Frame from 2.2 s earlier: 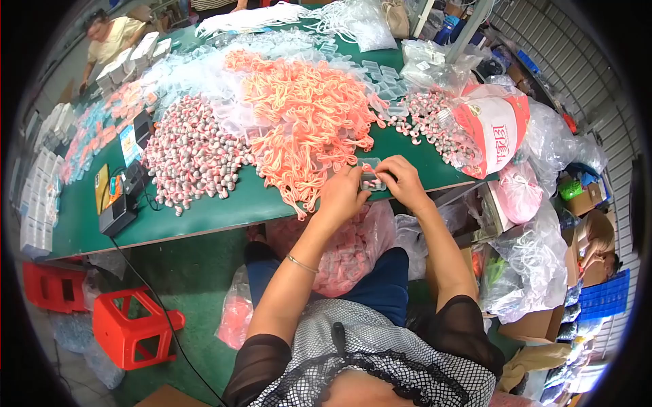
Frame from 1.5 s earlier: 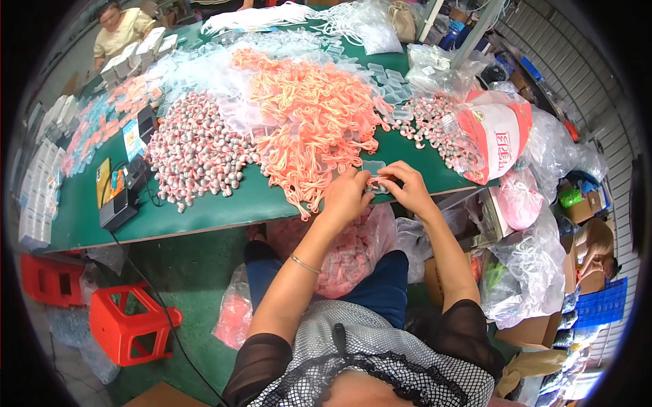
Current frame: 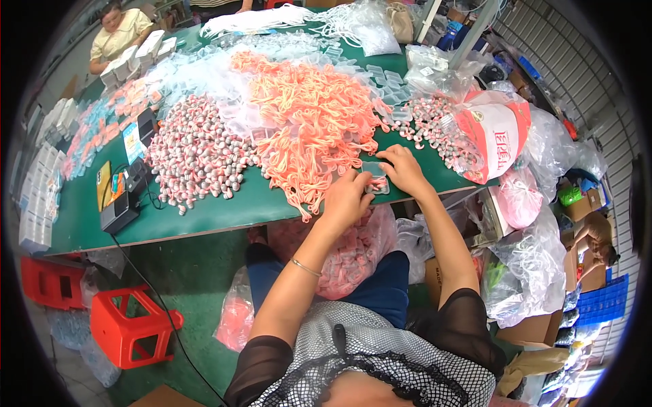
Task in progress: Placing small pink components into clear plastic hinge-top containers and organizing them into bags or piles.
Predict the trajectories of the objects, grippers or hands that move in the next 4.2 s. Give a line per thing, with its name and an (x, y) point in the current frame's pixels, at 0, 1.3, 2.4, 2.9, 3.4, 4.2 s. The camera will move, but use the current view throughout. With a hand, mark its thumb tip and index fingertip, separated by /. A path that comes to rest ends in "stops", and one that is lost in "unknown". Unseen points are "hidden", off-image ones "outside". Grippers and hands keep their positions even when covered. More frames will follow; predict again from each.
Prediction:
clear plastic hinged case: (376, 179) (370, 185) (373, 198) (371, 202) (352, 246) hidden
left hand: (370, 197)/(369, 176) (365, 191)/(359, 184) (365, 199)/(367, 184) (367, 206)/(361, 199) (357, 252)/(351, 250) (266, 187)/(263, 180)
right hand: (382, 164)/(382, 156) (379, 191)/(381, 180) (375, 204)/(378, 189) (374, 203)/(375, 196) (396, 123)/(399, 123) (371, 188)/(376, 184)

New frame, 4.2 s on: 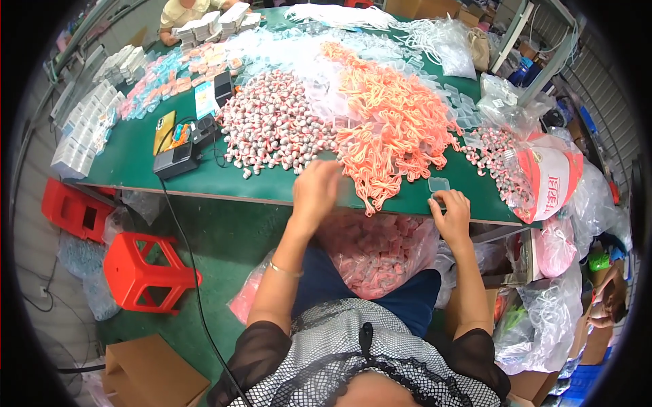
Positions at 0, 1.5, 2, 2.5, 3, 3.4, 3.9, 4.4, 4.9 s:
coiled orange cord: hidden hidden hidden hidden (438, 177) (434, 191) (435, 200) stops
left hand: (337, 174)/(336, 166) (380, 184)/(381, 176) (438, 202)/(435, 198) (436, 210)/(433, 193) (431, 213)/(430, 194) (430, 214)/(430, 192) (432, 213)/(433, 194) (432, 213)/(434, 193) (433, 214)/(433, 182)
right hand: (431, 202)/(437, 199) (464, 187)/(466, 185) (449, 206)/(448, 200) (445, 180)/(445, 174) (445, 184)/(446, 177) (441, 199)/(441, 193) (444, 202)/(444, 199) (444, 194)/(444, 186) (446, 192)/(451, 186)

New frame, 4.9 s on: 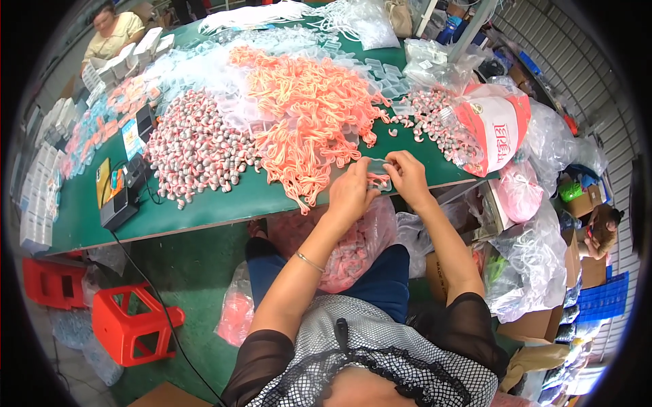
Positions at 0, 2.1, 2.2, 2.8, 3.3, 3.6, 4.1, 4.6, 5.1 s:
clear plastic hinged case: (378, 175) (387, 186) (390, 191) (389, 199) hidden hidden hidden hidden hidden
left hand: (376, 193)/(367, 161) (371, 192)/(375, 174) (377, 197)/(381, 181) (378, 209)/(373, 196) (364, 240)/(365, 226) (256, 173)/(253, 165) stops
right hand: (384, 168)/(389, 160) (386, 188)/(385, 178) (389, 194)/(389, 182) (384, 204)/(388, 196) (353, 238)/(357, 231) (357, 245)/(362, 236) (412, 129)/(411, 132) (383, 91)/(383, 86) (404, 91)/(402, 82)

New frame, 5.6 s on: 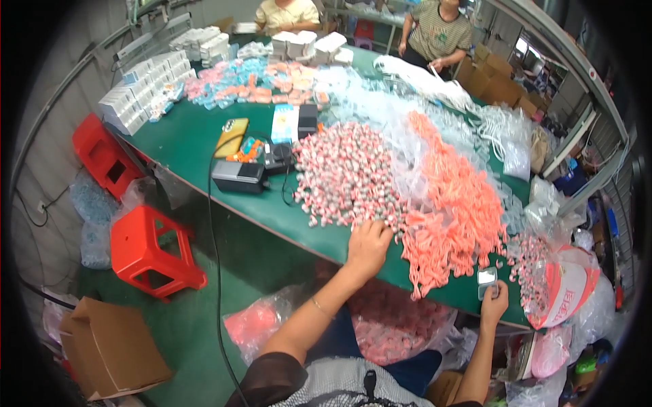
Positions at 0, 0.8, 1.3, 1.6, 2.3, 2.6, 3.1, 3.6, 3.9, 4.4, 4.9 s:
clear plastic hinged case: (487, 282) (480, 282) (478, 282) (478, 282) (478, 287) (478, 289) (478, 289) (476, 285) stops
small pink and grey clip: hidden hidden hidden hidden hidden hidden hidden (388, 231) (412, 253) hidden hidden
left hand: (384, 239)/(388, 233) (387, 238)/(390, 232) (386, 229)/(389, 222) (386, 227)/(389, 218) (383, 227)/(387, 218) (385, 227)/(390, 217) (380, 225)/(383, 217) (391, 233)/(390, 228) (414, 254)/(416, 246) (416, 262)/(418, 254) (414, 260)/(417, 252)
right hand: (490, 289)/(497, 283) (487, 289)/(491, 281) (484, 288)/(489, 281) (484, 288)/(489, 281) (444, 198)/(445, 185) (448, 200)/(449, 189) (490, 276)/(491, 269) (478, 287)/(481, 281) stops

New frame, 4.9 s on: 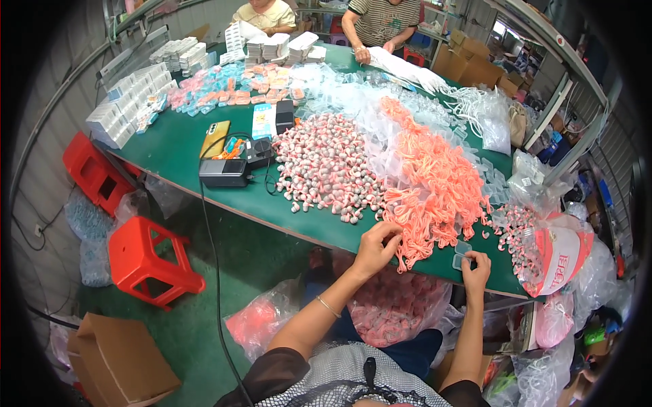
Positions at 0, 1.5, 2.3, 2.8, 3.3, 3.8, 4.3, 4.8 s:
small pink and grey clip: hidden hidden (436, 280) (447, 270) (456, 268) stops
left hand: (398, 237)/(400, 229) (434, 269)/(438, 265) (430, 278)/(438, 274) (444, 272)/(446, 267) (455, 266)/(455, 261) (447, 272)/(454, 256) stops
right hand: (465, 260)/(469, 256) (459, 261)/(463, 258) (469, 258)/(472, 254) (481, 237)/(482, 236) (459, 269)/(463, 268) (459, 271)/(462, 269) (460, 270)/(463, 266) (470, 248)/(474, 248)

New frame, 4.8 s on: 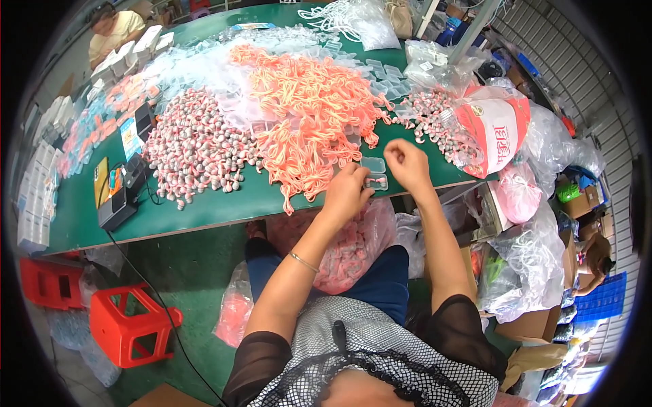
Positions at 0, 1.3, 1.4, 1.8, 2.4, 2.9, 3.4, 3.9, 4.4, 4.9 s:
left hand: (370, 192)/(367, 174) (369, 192)/(366, 171) (370, 192)/(366, 168) (372, 191)/(370, 166) (374, 191)/(371, 168) (369, 190)/(362, 162) (364, 180)/(361, 173) (363, 178)/(360, 173) (363, 181)/(361, 177) (362, 181)/(357, 179)
right hand: (383, 154)/(388, 152) (384, 179)/(383, 173) (384, 179)/(383, 173) (382, 181)/(382, 176) (387, 172)/(389, 160) (384, 181)/(388, 174) (383, 186)/(387, 181) (379, 187)/(383, 182) unknown

